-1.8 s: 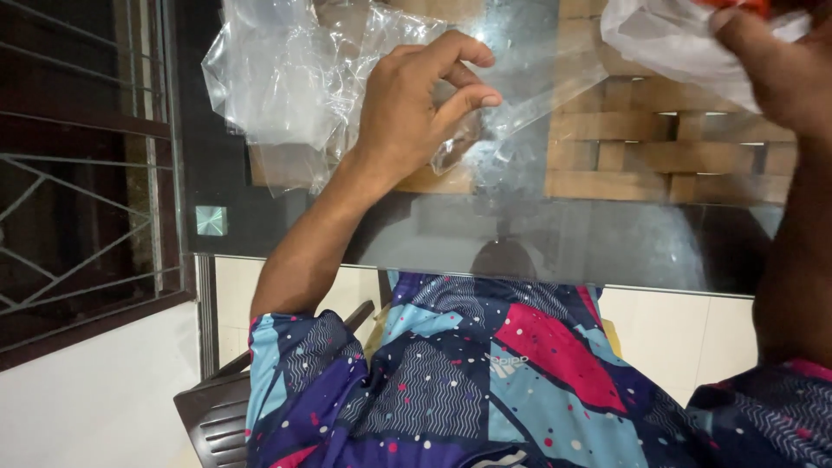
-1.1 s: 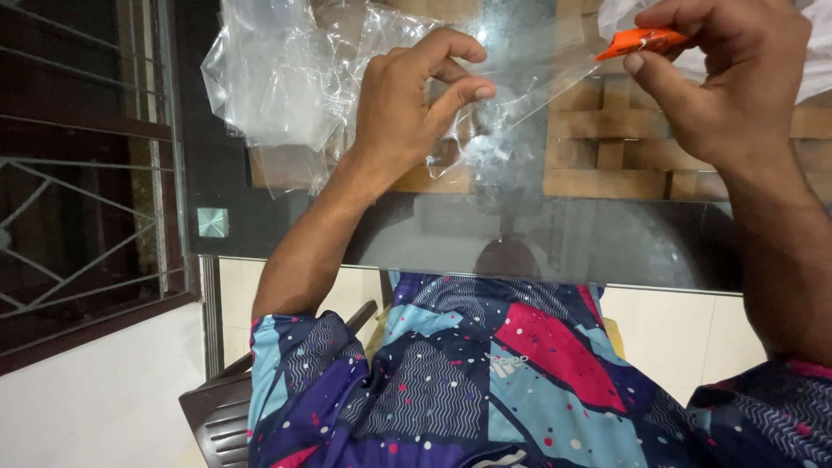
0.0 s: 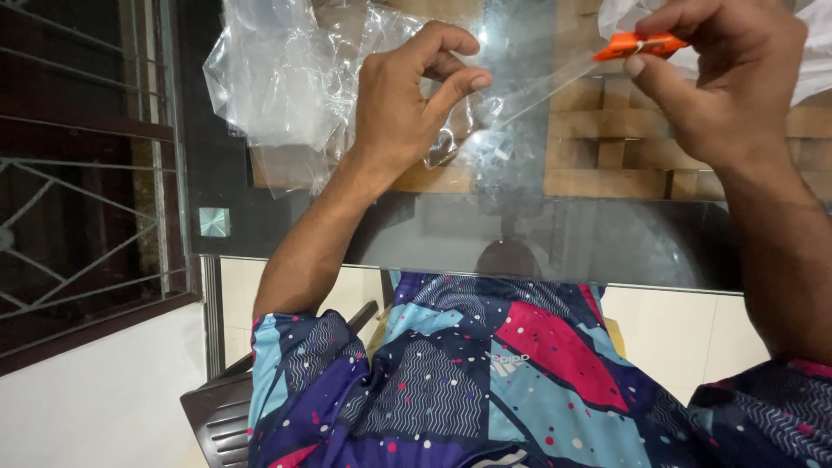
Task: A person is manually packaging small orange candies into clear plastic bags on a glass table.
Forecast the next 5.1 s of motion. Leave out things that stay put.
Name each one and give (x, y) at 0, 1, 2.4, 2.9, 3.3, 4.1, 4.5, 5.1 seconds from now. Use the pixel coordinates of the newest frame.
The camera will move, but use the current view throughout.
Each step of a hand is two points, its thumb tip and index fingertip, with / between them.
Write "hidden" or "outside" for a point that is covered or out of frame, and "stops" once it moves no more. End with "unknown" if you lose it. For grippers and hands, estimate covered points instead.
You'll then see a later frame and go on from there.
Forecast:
small clear plastic bag: (520, 73) (520, 77) (543, 99) (551, 66) (552, 77) (553, 64) stops
small orange candy-like piece: (640, 47) (623, 57) (526, 124) (555, 95) (515, 104) (513, 91) (507, 90) (493, 89)
left hand: (491, 76)/(472, 54) (496, 85)/(477, 61) (531, 112)/(507, 65) (509, 103)/(482, 22) (518, 108)/(494, 34) (503, 96)/(491, 31) (512, 99)/(506, 67) (513, 96)/(505, 68)
right hand: (630, 47)/(645, 35) (609, 60)/(630, 40) (547, 129)/(552, 102) (573, 92)/(579, 76) (559, 133)/(536, 96) (583, 96)/(554, 85) (581, 101)/(548, 87) (583, 97)/(542, 98)

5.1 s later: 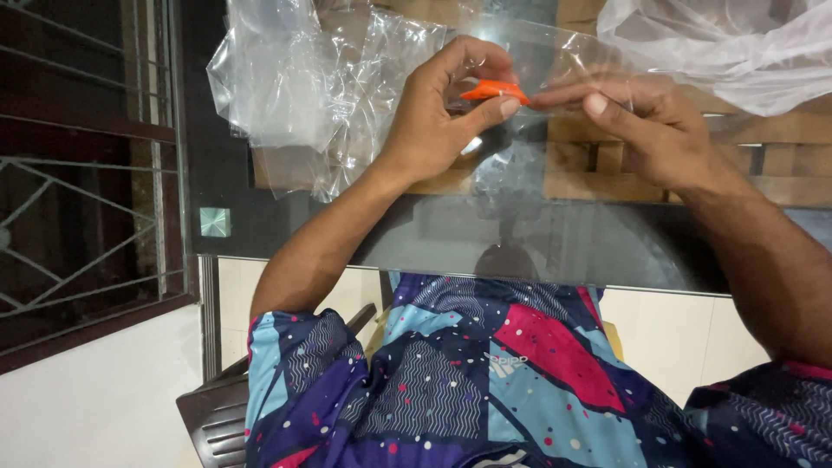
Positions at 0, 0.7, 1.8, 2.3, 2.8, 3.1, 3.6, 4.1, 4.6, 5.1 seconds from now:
small clear plastic bag: (553, 68) (553, 72) (543, 59) (541, 64) (542, 69) (543, 71) (542, 54) (540, 29) stops
small orange candy-like piece: (495, 92) (486, 93) (470, 81) (472, 85) (475, 90) (476, 91) (473, 79) (472, 62) stops
small orange candy-like piece: hidden hidden hidden hidden hidden (710, 5) (704, 8) (691, 4) (674, 12) (625, 41)
left hand: (515, 100)/(507, 72) (518, 102)/(509, 89) (493, 68)/(485, 56) (499, 74)/(489, 63) (502, 79)/(491, 69) (503, 81)/(495, 70) (496, 71)/(490, 53) (493, 68)/(478, 39) (493, 64)/(479, 42) (492, 67)/(482, 50)
right hand: (584, 101)/(543, 102) (582, 101)/(545, 96) (706, 12)/outside unknown

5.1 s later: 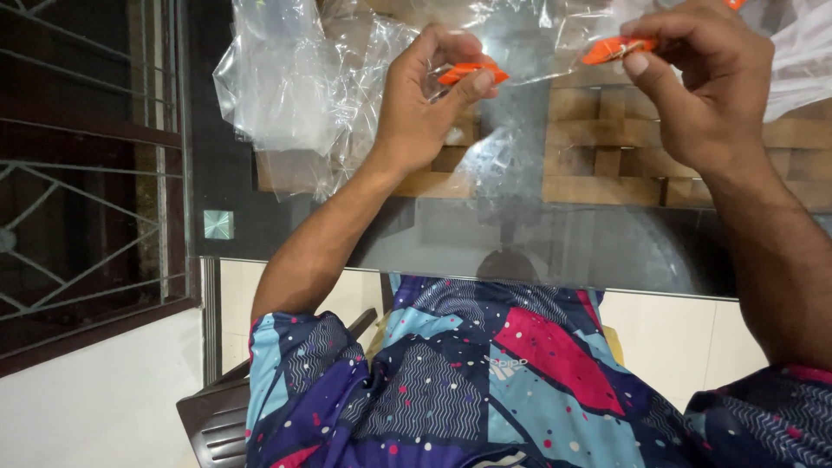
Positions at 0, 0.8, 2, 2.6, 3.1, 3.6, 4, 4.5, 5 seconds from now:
small clear plastic bag: (539, 39) (546, 51) (551, 52) (552, 58) (548, 53) (557, 85) (557, 100) (556, 95) (556, 103)
small orange candy-like piece: (472, 74) (479, 82) (481, 81) (482, 80) (480, 77) (487, 91) (492, 103) (487, 95) (488, 103)
small orange candy-like piece: (619, 49) (612, 47) (542, 71) (535, 81) (546, 63) (518, 79) (500, 95) (499, 86) (494, 94)
left hand: (489, 74)/(480, 58) (499, 82)/(489, 67) (501, 87)/(489, 67) (503, 86)/(493, 69) (501, 84)/(490, 66) (508, 100)/(507, 71) (518, 112)/(511, 78) (516, 103)/(502, 56) (518, 109)/(506, 84)
right hand: (624, 51)/(633, 31) (623, 49)/(644, 33) (633, 95)/(591, 61) (578, 125)/(576, 85) (584, 118)/(582, 71) (573, 146)/(549, 88) (565, 164)/(537, 98) (566, 165)/(537, 105) (577, 160)/(540, 102)

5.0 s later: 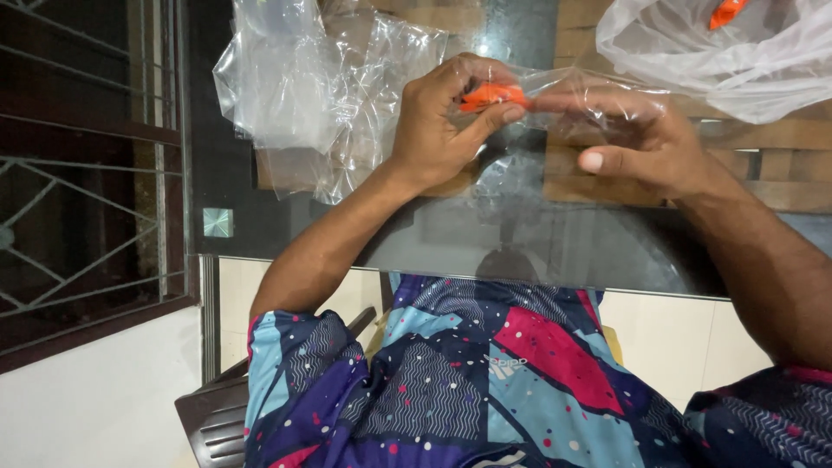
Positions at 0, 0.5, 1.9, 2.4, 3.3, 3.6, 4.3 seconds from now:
small clear plastic bag: (559, 101) (558, 102) (563, 133) (563, 130) (529, 43) stops
small orange candy-like piece: (491, 101) (490, 102) (498, 134) (498, 131) (466, 65) stops
small orange candy-like piece: (497, 92) (495, 93) (504, 120) (504, 117) (462, 47) stops
small orange candy-like piece: (728, 13) (728, 13) hidden (659, 36) (653, 34) (637, 36) (658, 21)
left hand: (521, 107)/(509, 82) (519, 113)/(507, 74) (522, 137)/(514, 125) (518, 132)/(505, 121) (473, 52)/(464, 42) stops

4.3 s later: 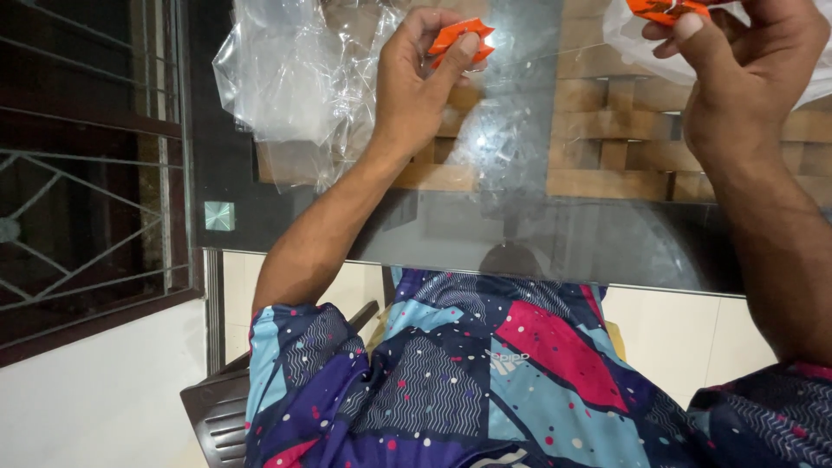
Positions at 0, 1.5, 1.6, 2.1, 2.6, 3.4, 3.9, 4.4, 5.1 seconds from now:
small clear plastic bag: (533, 26) (546, 44) (546, 41) (564, 63) (566, 87) (565, 78) (560, 77) (550, 86) (561, 73)
small orange candy-like piece: (464, 53) (483, 72) (480, 67) (498, 91) (506, 107) (500, 106) (498, 107) (495, 118) (510, 109)
small orange candy-like piece: (460, 32) (485, 52) (480, 52) (499, 73) (509, 94) (500, 92) (497, 92) (493, 104) (507, 93)
small orange candy-like piece: (667, 9) (590, 51) (581, 48) (542, 54) (511, 76) (507, 75) (502, 75) (495, 86) (511, 75)
left hand: (473, 37)/(467, 27) (505, 80)/(492, 41) (500, 70)/(489, 47) (515, 90)/(514, 69) (528, 110)/(533, 75) (517, 95)/(521, 64) (514, 87)/(516, 65) (507, 87)/(517, 79) (517, 104)/(520, 62)
right hand: (680, 9)/outside (638, 48)/(628, 34) (650, 40)/(623, 37) (620, 89)/(589, 53) (587, 138)/(552, 81) (583, 145)/(551, 87) (602, 133)/(553, 80) (582, 134)/(543, 87) (578, 114)/(556, 80)

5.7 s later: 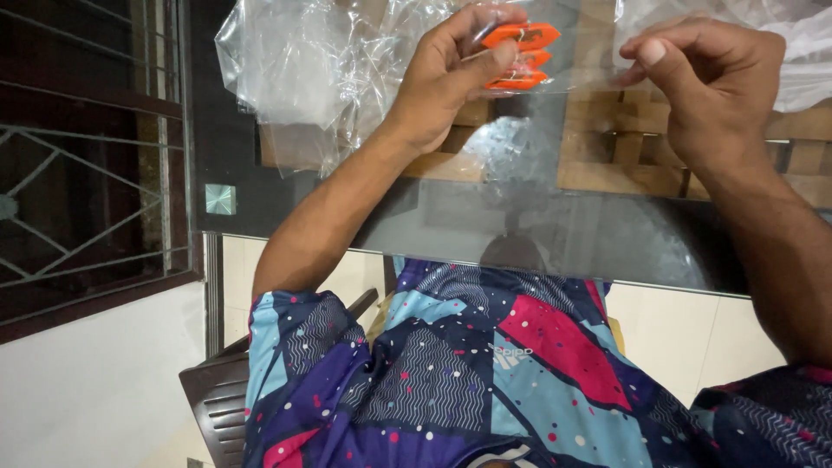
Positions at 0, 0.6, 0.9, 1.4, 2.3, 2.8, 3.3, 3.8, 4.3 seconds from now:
small clear plastic bag: (578, 47) (566, 29) (573, 57) (588, 63) (573, 80) (571, 80) (565, 81) (558, 83) (549, 76)
small orange candy-like piece: (516, 79) (502, 61) (520, 82) (554, 96) (567, 109) (569, 106) (560, 114) (555, 114) (552, 110)
small orange candy-like piece: (521, 60) (500, 40) (513, 62) (545, 81) (556, 94) (560, 92) (561, 100) (554, 102) (548, 99)
small orange candy-like piece: (521, 36) (492, 18) (503, 41) (531, 67) (540, 84) (542, 85) (542, 89) (534, 92) (527, 91)
left hand: (511, 52)/(522, 22) (499, 53)/(499, 1) (519, 86)/(514, 7) (540, 92)/(531, 33) (547, 107)/(545, 75) (552, 105)/(546, 79) (544, 96)/(540, 90) (538, 100)/(535, 96) (538, 108)/(530, 93)
right hand: (640, 37)/(633, 53) (734, 51)/outside (580, 120)/(610, 18) (595, 85)/(602, 51) (572, 104)/(574, 75) (566, 115)/(572, 86) (559, 117)/(563, 94) (553, 121)/(563, 94) (550, 116)/(568, 85)

